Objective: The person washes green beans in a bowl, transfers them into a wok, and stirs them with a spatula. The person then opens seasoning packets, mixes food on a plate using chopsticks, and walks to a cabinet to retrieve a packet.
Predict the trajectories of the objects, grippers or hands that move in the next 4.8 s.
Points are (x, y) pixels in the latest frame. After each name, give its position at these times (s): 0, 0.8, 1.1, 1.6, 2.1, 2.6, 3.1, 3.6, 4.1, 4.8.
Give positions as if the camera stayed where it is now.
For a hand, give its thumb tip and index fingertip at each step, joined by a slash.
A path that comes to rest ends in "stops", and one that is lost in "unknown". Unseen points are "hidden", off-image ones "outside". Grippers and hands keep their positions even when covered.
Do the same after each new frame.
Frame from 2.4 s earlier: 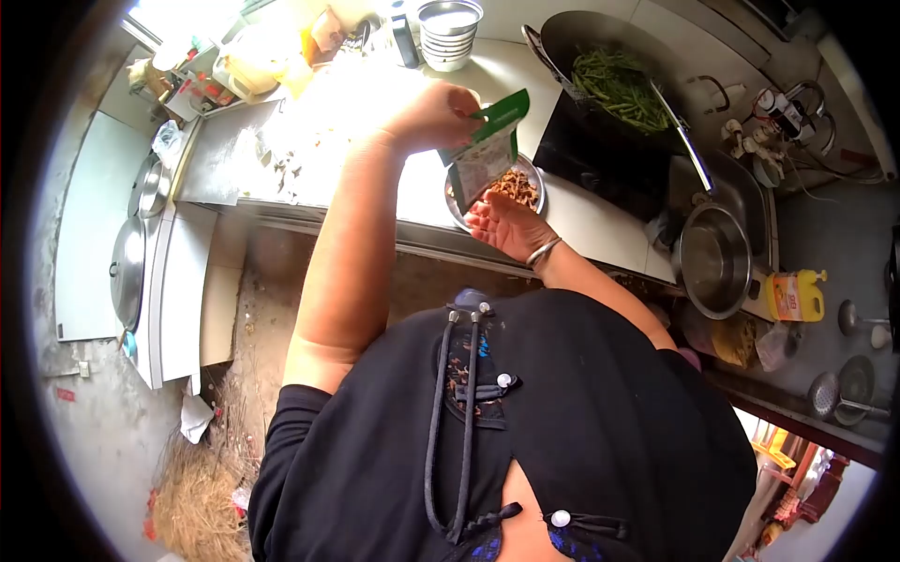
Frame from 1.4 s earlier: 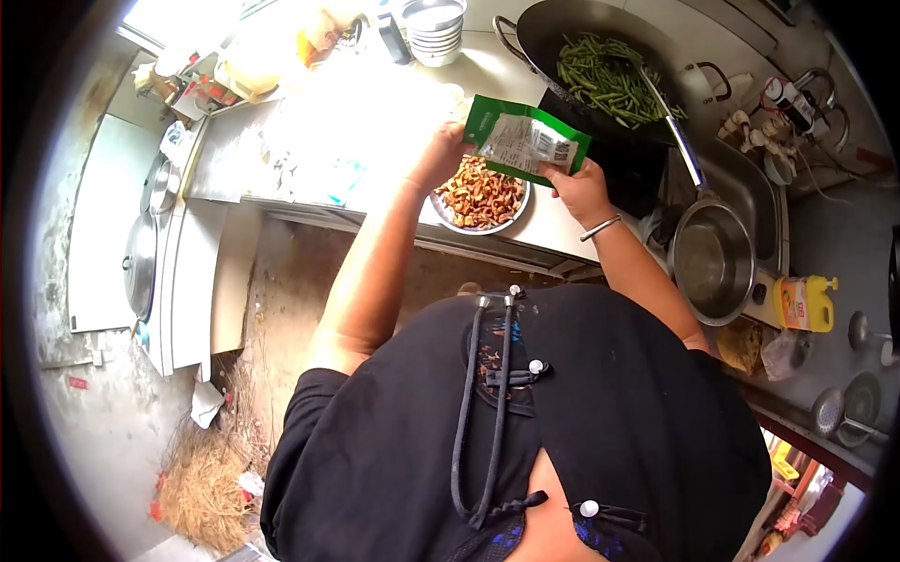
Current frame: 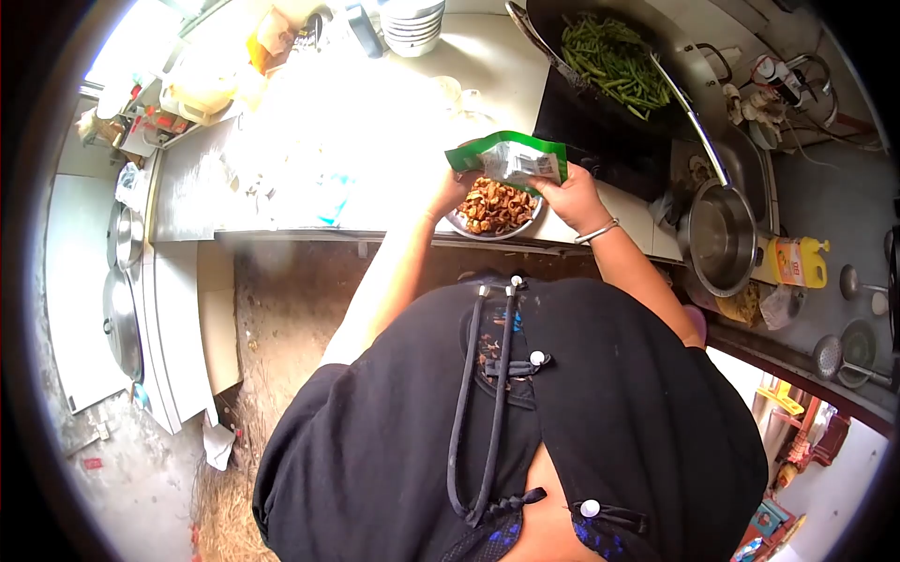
green seasoning packet: (509, 159) (516, 154) (515, 150) (523, 160) (510, 151) (516, 161) (512, 158) (493, 155) stops
left hand: (477, 174)/(480, 152) (489, 168)/(489, 154) (487, 173)/(488, 160) (499, 184)/(501, 166) (492, 175)/(490, 158) (498, 181)/(498, 169) (492, 173)/(492, 161) (474, 169)/(473, 157) (476, 168)/(479, 155) (471, 166)/(466, 152)
right hand: (530, 179)/(527, 166) (539, 171)/(537, 155) (532, 176)/(532, 160) (536, 169)/(535, 157) (530, 165)/(530, 148) (539, 173)/(535, 153) (533, 173)/(534, 158) (512, 166)/(511, 152) stops

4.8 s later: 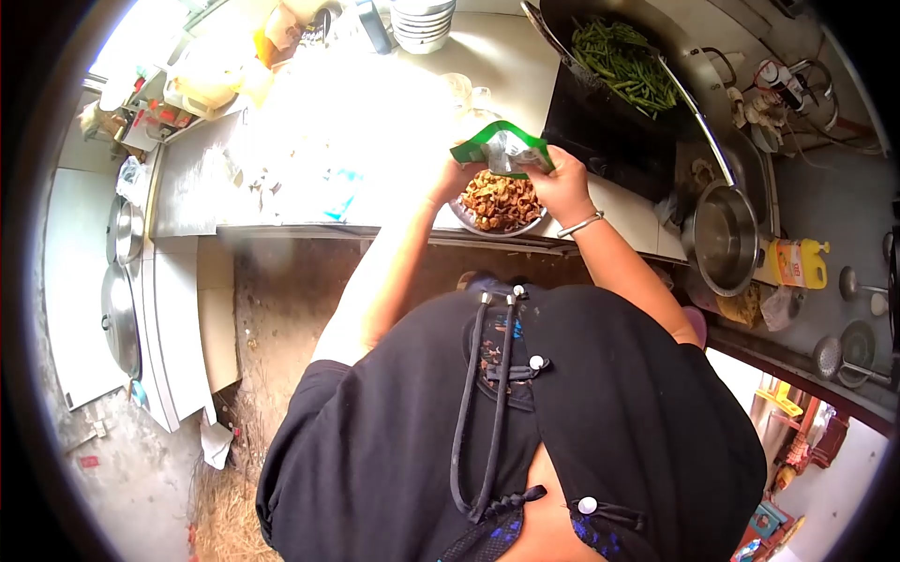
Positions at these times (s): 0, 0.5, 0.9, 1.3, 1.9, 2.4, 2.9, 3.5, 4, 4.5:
green seasoning packet: (503, 149) (550, 165) (562, 160) (574, 160) (409, 210) (282, 341) (260, 344) (250, 335) (245, 328) (248, 316)
blue and white packet: (342, 190) (342, 190) (342, 190) (342, 190) (342, 190) (342, 190) (355, 181) (316, 11) (339, 43) (339, 43)
left hand: (483, 163)/(478, 149) (515, 182)/(518, 171) (526, 166)/(528, 153) (541, 159)/(536, 154) (385, 222)/(374, 209) (274, 354)/(276, 361) (252, 355)/(255, 362) (244, 347)/(247, 356) (239, 335)/(244, 343) (242, 327)/(245, 335)
right hand: (522, 164)/(523, 150) (559, 178)/(560, 167) (571, 179)/(571, 167) (572, 200)/(574, 198) (518, 216)/(518, 220) (359, 173)/(361, 155) (351, 160)/(356, 144) (322, 2)/(327, 2) (309, 161)/(298, 157) (288, 169)/(275, 173)

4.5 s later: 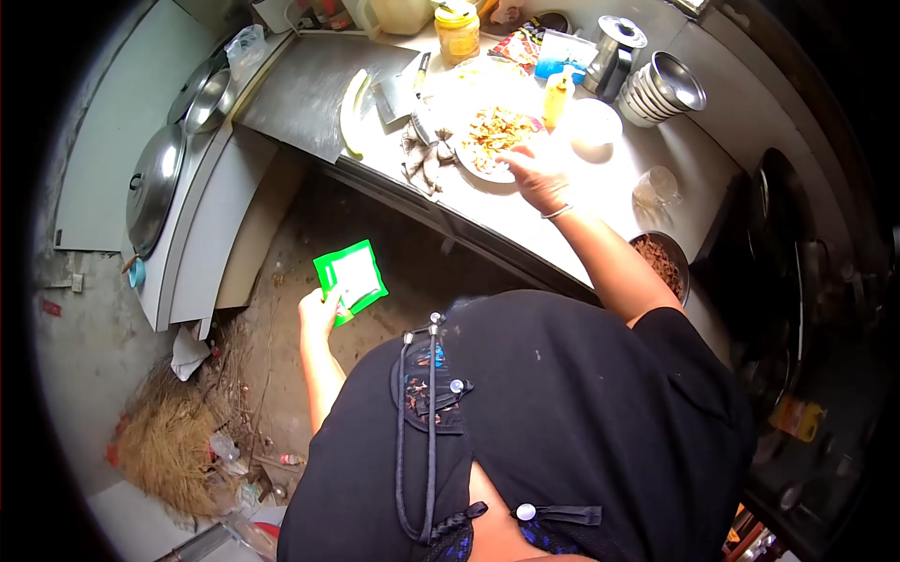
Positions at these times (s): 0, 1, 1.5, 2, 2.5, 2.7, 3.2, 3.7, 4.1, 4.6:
green seasoning packet: (350, 278) (596, 257) (628, 265) (628, 248) (623, 240) (623, 239) (622, 236) (626, 238) stops
pair of blue-tipped wooden chopsticks: (517, 152) (692, 318) (707, 320) (699, 323) (682, 309) (694, 312) (676, 324) (689, 305) (705, 316) (701, 298)
left hand: (338, 288)/(335, 296) (587, 247)/(569, 245) (621, 257)/(606, 258) (626, 241)/(611, 240) (620, 232)/(607, 232) (619, 231)/(604, 232) (618, 230)/(604, 228) (623, 230)/(608, 229) (625, 232)/(611, 232) (628, 235)/(613, 237)
right hand: (513, 167)/(501, 163) (692, 307)/(687, 306) (708, 315)/(705, 312) (709, 317)/(700, 314) (683, 304)/(681, 302) (692, 307)/(692, 306) (672, 320)/(674, 320) (687, 300)/(688, 300) (704, 308)/(703, 308) (698, 287)/(695, 291)

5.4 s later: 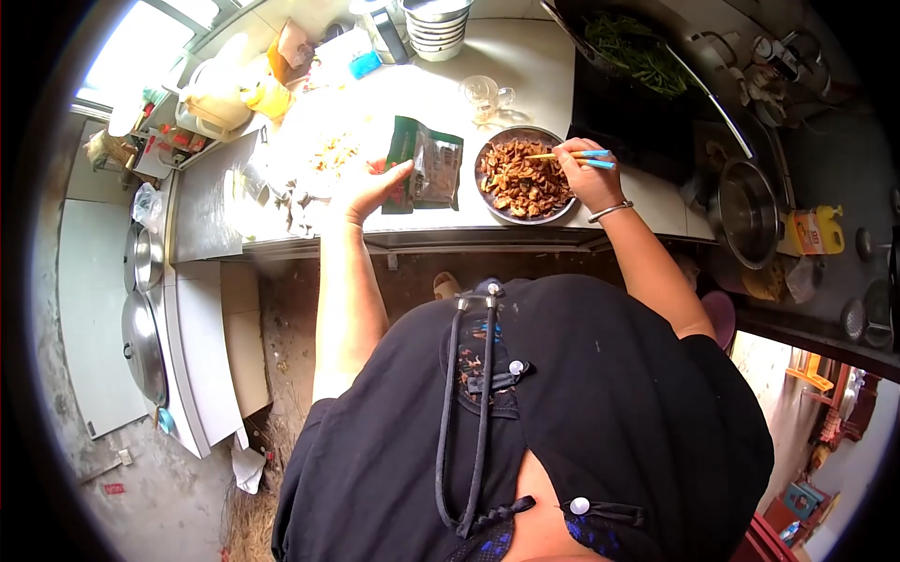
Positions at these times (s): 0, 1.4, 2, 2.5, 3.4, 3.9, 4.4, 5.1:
pair of blue-tipped wooden chopsticks: (571, 157) (588, 163) (576, 169) (541, 152) (579, 159) (567, 172) (587, 186) (593, 186)
right hand: (560, 152)/(561, 153) (585, 147)/(580, 151) (568, 163)/(565, 162) (533, 147)/(531, 143) (576, 144)/(571, 149) (558, 168)/(555, 167) (575, 178)/(573, 180) (583, 178)/(581, 176)

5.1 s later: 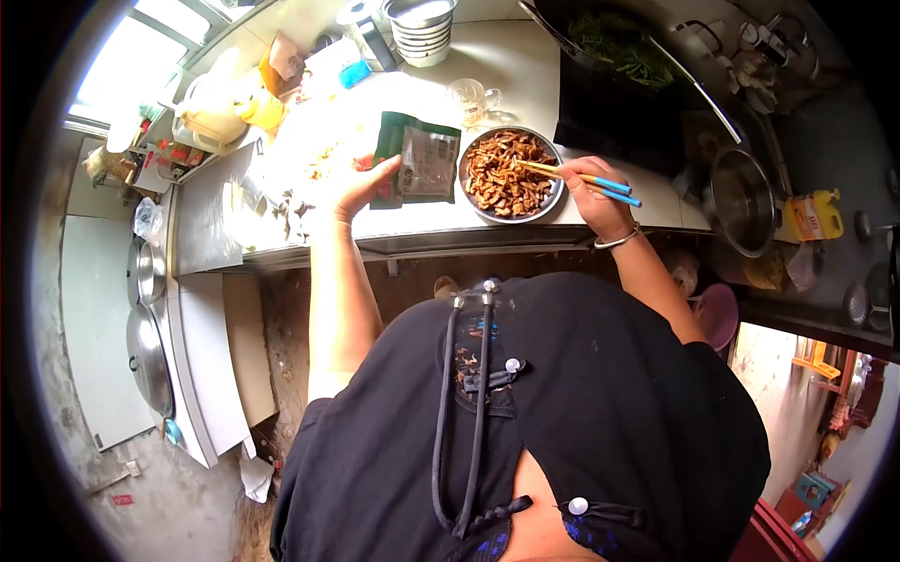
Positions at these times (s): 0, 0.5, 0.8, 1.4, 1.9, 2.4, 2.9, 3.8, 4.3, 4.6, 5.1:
green seasoning packet: (418, 160) (378, 169) (404, 159) (560, 132) (557, 159) (554, 154) (553, 149) (548, 134) (516, 128) (502, 132) (487, 126)
pair of blue-tipped wooden chopsticks: (578, 180) (542, 207) (577, 169) (624, 164) (615, 179) (616, 174) (609, 176) (611, 169) (589, 161) (575, 158) (565, 159)
left hand: (402, 160)/(399, 166) (359, 170)/(357, 180) (390, 161)/(391, 162) (516, 134)/(500, 133) (520, 160)/(516, 157) (516, 162)/(511, 154) (524, 162)/(520, 150) (525, 144)/(524, 137) (493, 139)/(492, 126) (480, 144)/(479, 134) (466, 126)/(466, 116)
right hand: (567, 172)/(565, 170) (534, 208)/(533, 206) (562, 162)/(557, 166) (588, 165)/(588, 161) (597, 172)/(595, 166) (600, 164)/(602, 158) (591, 163)/(594, 156) (593, 154)/(593, 146) (567, 150)/(567, 138) (554, 149)/(554, 139) (542, 150)/(541, 139)

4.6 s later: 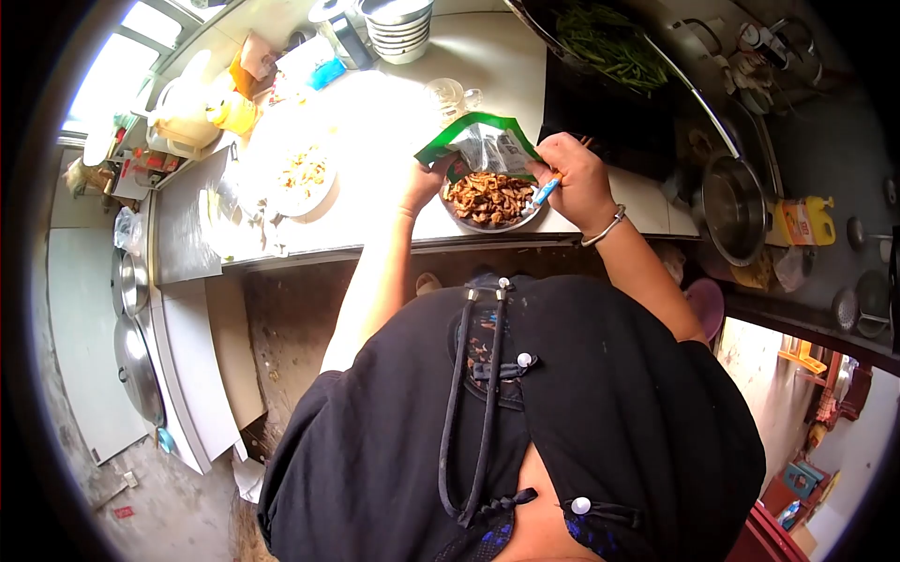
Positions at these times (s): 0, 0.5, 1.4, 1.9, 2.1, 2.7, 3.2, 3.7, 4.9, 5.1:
green seasoning packet: (481, 143) (464, 139) (526, 135) (537, 142) (536, 138) (534, 147) (511, 151) (498, 147) (531, 152) (523, 168)
pair of blue-tipped wooden chopsticks: (560, 174) (549, 175) (596, 178) (604, 180) (610, 179) (596, 179) (579, 183) (572, 183) (608, 181) (586, 187)
left hand: (458, 155)/(457, 143) (443, 138)/(442, 127) (508, 148)/(502, 132) (508, 146)/(507, 133) (506, 148)/(502, 135) (490, 155)/(490, 148) (476, 159)/(469, 151) (468, 153)/(459, 142) (489, 134)/(482, 127) (500, 149)/(490, 137)
right hand: (537, 164)/(537, 154) (524, 165)/(524, 154) (571, 163)/(575, 153) (583, 165)/(585, 157) (584, 162)/(587, 154) (574, 168)/(575, 161) (558, 172)/(563, 168) (549, 172)/(555, 169) (591, 170)/(599, 147) (564, 182)/(566, 151)

